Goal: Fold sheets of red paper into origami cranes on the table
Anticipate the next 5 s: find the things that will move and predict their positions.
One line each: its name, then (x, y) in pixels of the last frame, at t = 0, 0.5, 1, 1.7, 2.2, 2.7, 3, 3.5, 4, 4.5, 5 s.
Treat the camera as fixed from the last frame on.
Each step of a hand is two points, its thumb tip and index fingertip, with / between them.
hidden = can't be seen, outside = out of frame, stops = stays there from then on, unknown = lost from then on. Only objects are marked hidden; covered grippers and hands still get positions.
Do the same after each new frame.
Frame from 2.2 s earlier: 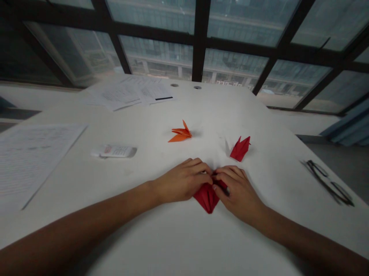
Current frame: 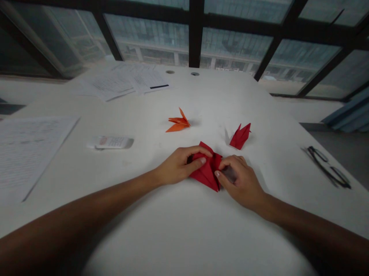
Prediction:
partly folded red paper: (207, 168) (212, 172) (209, 174) (211, 179) (211, 182) (212, 180) (214, 182) (213, 186) (212, 181) (211, 176) (209, 172)
left hand: (206, 160)/(212, 158) (208, 170)/(211, 166) (207, 170)/(210, 167) (209, 177)/(216, 156) (211, 172)/(216, 152) (207, 168)/(209, 167) (211, 170)/(208, 168) (206, 171)/(212, 170) (211, 173)/(213, 165) (209, 168)/(211, 165) (211, 161)/(205, 161)
right hand: (219, 172)/(221, 172) (224, 161)/(226, 160) (222, 165)/(219, 162) (217, 171)/(220, 169) (214, 173)/(213, 168) (222, 168)/(218, 167) (219, 167)/(220, 167) (223, 170)/(218, 170) (218, 172)/(216, 164) (218, 174)/(217, 158) (210, 184)/(222, 149)

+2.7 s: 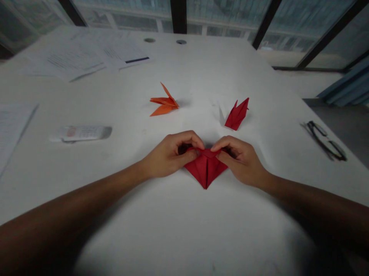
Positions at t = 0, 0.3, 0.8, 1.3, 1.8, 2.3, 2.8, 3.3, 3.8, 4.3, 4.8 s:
partly folded red paper: (206, 166) (209, 169) (207, 172) (206, 168) (204, 163) (202, 158) (200, 153) (200, 152) (206, 149) (208, 144) (205, 138)
left hand: (199, 154)/(202, 153) (204, 156)/(201, 154) (199, 157)/(205, 156) (205, 159)/(206, 150) (202, 154)/(204, 151) (204, 146)/(197, 147) (197, 139)/(199, 122) (200, 141)/(197, 144) (193, 146)/(190, 151) (200, 153)/(198, 149) (189, 148)/(189, 146)
right hand: (217, 153)/(212, 152) (213, 152)/(215, 152) (217, 155)/(213, 155) (212, 157)/(210, 149) (212, 160)/(211, 142) (204, 170)/(215, 132) (222, 156)/(214, 139) (220, 154)/(208, 146) (225, 143)/(216, 141) (228, 139)/(220, 136) (227, 143)/(217, 139)

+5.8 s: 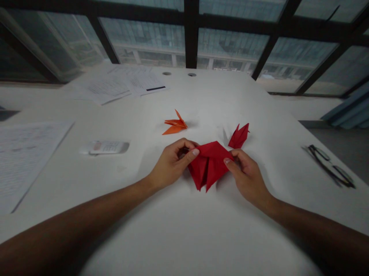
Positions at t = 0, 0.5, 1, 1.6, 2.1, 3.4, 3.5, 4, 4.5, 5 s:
partly folded red paper: (208, 164) (207, 175) (207, 181) (203, 177) (200, 179) (200, 188) (199, 186) (198, 186) (198, 187) (196, 188)
left hand: (200, 151)/(196, 156) (200, 164)/(194, 162) (202, 165)/(197, 159) (196, 161)/(196, 156) (193, 157)/(196, 153) (186, 169)/(193, 166) (185, 166)/(193, 164) (192, 162)/(192, 161) (183, 195)/(194, 183) (184, 183)/(186, 189)
right hand: (225, 159)/(225, 162) (218, 171)/(217, 158) (221, 178)/(211, 165) (208, 191)/(210, 159) (211, 191)/(204, 163) (211, 191)/(200, 173) (211, 191)/(201, 174) (211, 193)/(200, 178) (206, 202)/(200, 181) (206, 200)/(199, 183)

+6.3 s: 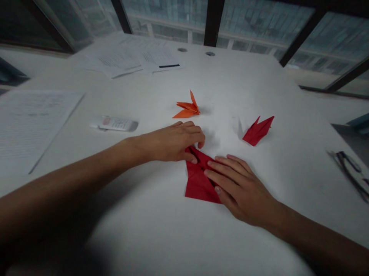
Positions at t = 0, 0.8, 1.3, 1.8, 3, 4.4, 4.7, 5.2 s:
partly folded red paper: (200, 177) (202, 178) (201, 177) (204, 176) (205, 166) (210, 170) (213, 173) (214, 172)
left hand: (196, 158)/(199, 150) (208, 175)/(217, 151) (206, 163)/(217, 148) (207, 170)/(206, 159) (204, 166)/(204, 163) (207, 176)/(223, 152) (206, 179)/(220, 159) (212, 180)/(220, 155)
right hand: (217, 190)/(205, 177) (216, 200)/(202, 191) (215, 201)/(205, 192) (221, 175)/(216, 164) (219, 175)/(220, 155) (234, 189)/(221, 186) (238, 163)/(230, 154) (238, 168)/(227, 159)

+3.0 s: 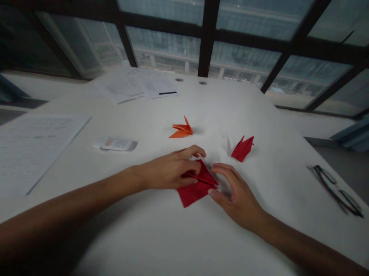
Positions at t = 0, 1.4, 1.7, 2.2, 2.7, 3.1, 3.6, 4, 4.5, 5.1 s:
partly folded red paper: (198, 182) (202, 186) (206, 189) (206, 188) (200, 191) (200, 196) (202, 196) (200, 196) (196, 196) (194, 193)
left hand: (196, 182)/(197, 180) (199, 192)/(213, 168) (199, 195)/(211, 175) (204, 196)/(212, 171) (200, 180)/(211, 162) (206, 190)/(209, 176) (206, 188)/(212, 178) (206, 187)/(210, 179) (202, 183)/(209, 179) (205, 184)/(208, 178)
right hand: (211, 190)/(212, 171) (224, 204)/(212, 201) (228, 179)/(220, 170) (229, 184)/(218, 175) (221, 187)/(211, 189) (214, 195)/(210, 178) (219, 182)/(217, 176) (219, 188)/(210, 181) (206, 213)/(204, 206) (200, 230)/(196, 217)

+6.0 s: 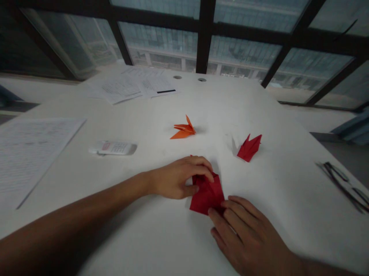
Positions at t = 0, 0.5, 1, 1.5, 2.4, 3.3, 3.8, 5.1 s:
partly folded red paper: (206, 192) (211, 187) (213, 188) (213, 189) (213, 182) (215, 185) (211, 187) (214, 183)
left hand: (199, 186)/(217, 185) (206, 193)/(218, 186) (211, 191)/(209, 190) (209, 194)/(202, 192) (210, 184)/(215, 169) (211, 192)/(215, 189) (206, 185)/(219, 188) (203, 175)/(221, 164)
right hand: (218, 227)/(209, 213) (226, 211)/(212, 199) (220, 205)/(213, 186) (220, 201)/(214, 193) (217, 210)/(211, 202) (220, 210)/(210, 199) (219, 209)/(213, 196) (223, 198)/(222, 182)

